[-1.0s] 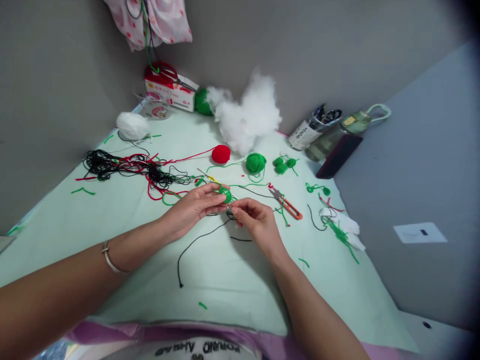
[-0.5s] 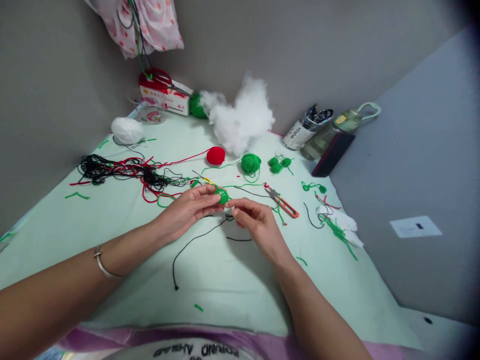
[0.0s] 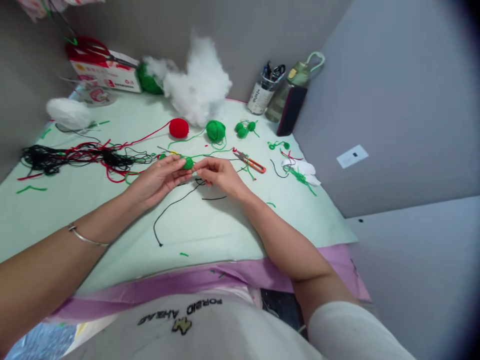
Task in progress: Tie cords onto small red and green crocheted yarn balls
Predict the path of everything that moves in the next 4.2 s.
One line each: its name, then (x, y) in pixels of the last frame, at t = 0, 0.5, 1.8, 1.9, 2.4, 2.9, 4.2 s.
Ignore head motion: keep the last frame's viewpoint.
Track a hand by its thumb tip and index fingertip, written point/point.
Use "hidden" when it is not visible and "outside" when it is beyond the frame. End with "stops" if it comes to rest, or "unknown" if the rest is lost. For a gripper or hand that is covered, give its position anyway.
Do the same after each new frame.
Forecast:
small green crocheted ball: (187, 163) (189, 164) (181, 160) stops

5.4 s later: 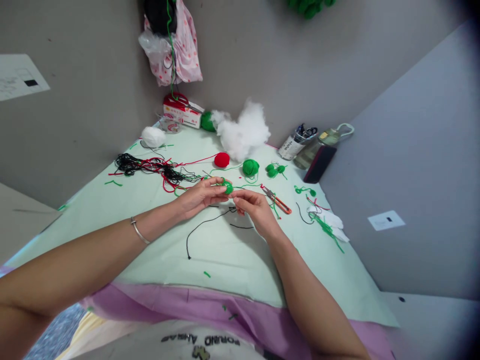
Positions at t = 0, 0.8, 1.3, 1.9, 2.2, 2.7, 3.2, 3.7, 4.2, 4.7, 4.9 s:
small green crocheted ball: (227, 188) (229, 189) (228, 190) (234, 187) (229, 183) (234, 187) (238, 187) (233, 187) (234, 191) (233, 194) (235, 197)
left hand: (229, 189)/(227, 186) (228, 189)/(227, 188) (229, 191)/(225, 189) (237, 190)/(236, 182) (233, 188)/(231, 180) (239, 193)/(235, 184) (221, 162)/(225, 165) (235, 191)/(235, 185) (238, 196)/(238, 187) (237, 199)/(235, 192) (238, 203)/(237, 192)
right hand: (233, 199)/(230, 198) (234, 199)/(231, 199) (230, 196)/(226, 198) (239, 197)/(237, 198) (238, 197)/(234, 196) (237, 195)/(238, 201) (240, 195)/(241, 198) (238, 197)/(237, 197) (236, 199)/(236, 200) (235, 202)/(235, 201) (237, 202)/(238, 196)

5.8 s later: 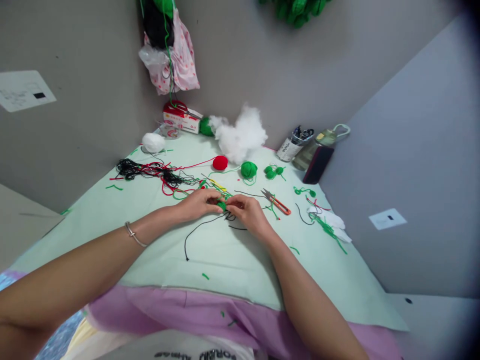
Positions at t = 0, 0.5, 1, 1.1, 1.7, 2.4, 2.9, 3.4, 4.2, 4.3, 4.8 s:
small green crocheted ball: (222, 205) (228, 203) (220, 200) (221, 201) (224, 201) (235, 200) (230, 195) (232, 198) (218, 173) (219, 175) (228, 187)
long black cord with needle: (205, 222) (227, 214) (277, 191) (277, 193) (255, 194) (245, 208) (242, 213) (245, 217) (240, 204) (240, 204) (302, 216)
orange thread snips: (278, 203) (278, 203) (278, 203) (278, 203) (278, 203) (278, 203) (278, 203) (278, 203) (278, 203) (278, 203) (292, 201)
left hand: (224, 211)/(222, 208) (231, 206)/(227, 205) (228, 193)/(223, 202) (228, 190)/(229, 200) (229, 187)/(232, 199) (233, 200)/(241, 196) (232, 198)/(230, 191) (234, 201)/(231, 193) (218, 176)/(217, 171) (219, 176)/(218, 171) (229, 188)/(233, 183)
right hand: (230, 206)/(228, 205) (260, 179)/(259, 184) (355, 152)/(361, 174) (348, 156)/(350, 176) (275, 184)/(274, 193) (249, 192)/(243, 193) (237, 204)/(241, 211) (239, 207)/(242, 214) (227, 221)/(219, 219) (252, 208)/(247, 206) (377, 172)/(371, 170)

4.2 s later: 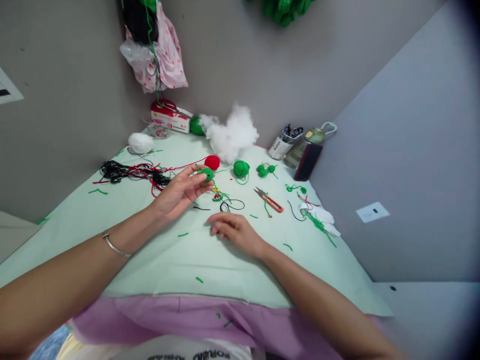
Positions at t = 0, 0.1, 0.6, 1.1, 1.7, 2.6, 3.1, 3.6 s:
small green crocheted ball: (208, 174) (209, 175) (219, 188) (226, 201) (222, 200) (226, 204) (214, 183) (221, 192)
long black cord with needle: (232, 204) (232, 204) (293, 213) (288, 209) (290, 211) (248, 215) (249, 214) (226, 207)
orange thread snips: (270, 201) (270, 201) (282, 199) stops
left hand: (208, 177)/(206, 171) (208, 177)/(208, 172) (219, 189)/(224, 183) (226, 204)/(232, 194) (227, 201)/(222, 200) (229, 211)/(222, 201) (219, 191)/(211, 179) (225, 199)/(218, 188)
right hand: (219, 222)/(211, 220) (243, 208)/(239, 205) (360, 168)/(355, 166) (245, 186)/(250, 187) (240, 198)/(242, 210) (245, 191)/(240, 199) (262, 187)/(258, 192) (231, 203)/(229, 208)

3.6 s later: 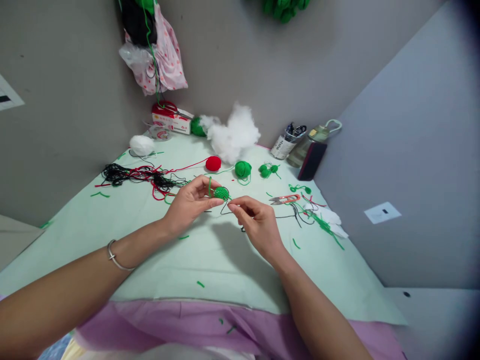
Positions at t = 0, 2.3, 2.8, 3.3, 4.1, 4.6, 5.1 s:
small green crocheted ball: (221, 194) (216, 193) (215, 192) (213, 190) (222, 204) (212, 201) (219, 199)
long black cord with needle: (227, 210) (244, 222) (244, 222) (244, 222) (230, 220) (241, 202) (268, 238)
left hand: (225, 201)/(217, 190) (220, 200)/(217, 187) (217, 193)/(214, 186) (215, 188)/(215, 186) (226, 207)/(222, 202) (216, 210)/(216, 201) (221, 204)/(221, 193)

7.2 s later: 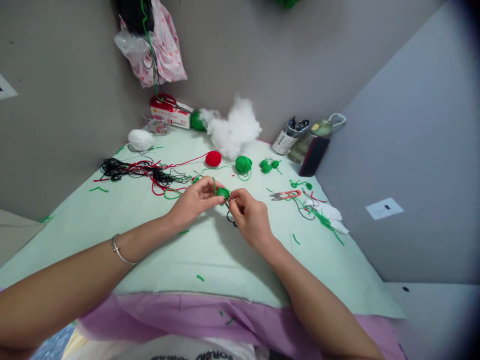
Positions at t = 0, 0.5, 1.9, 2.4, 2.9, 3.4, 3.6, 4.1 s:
long black cord with needle: (232, 217) (238, 226) (245, 224) (244, 225) (243, 223) (230, 207) stops
right hand: (232, 201)/(231, 203) (230, 202)/(228, 213) (236, 201)/(234, 205) (233, 205)/(231, 211) (230, 204)/(230, 210) stops

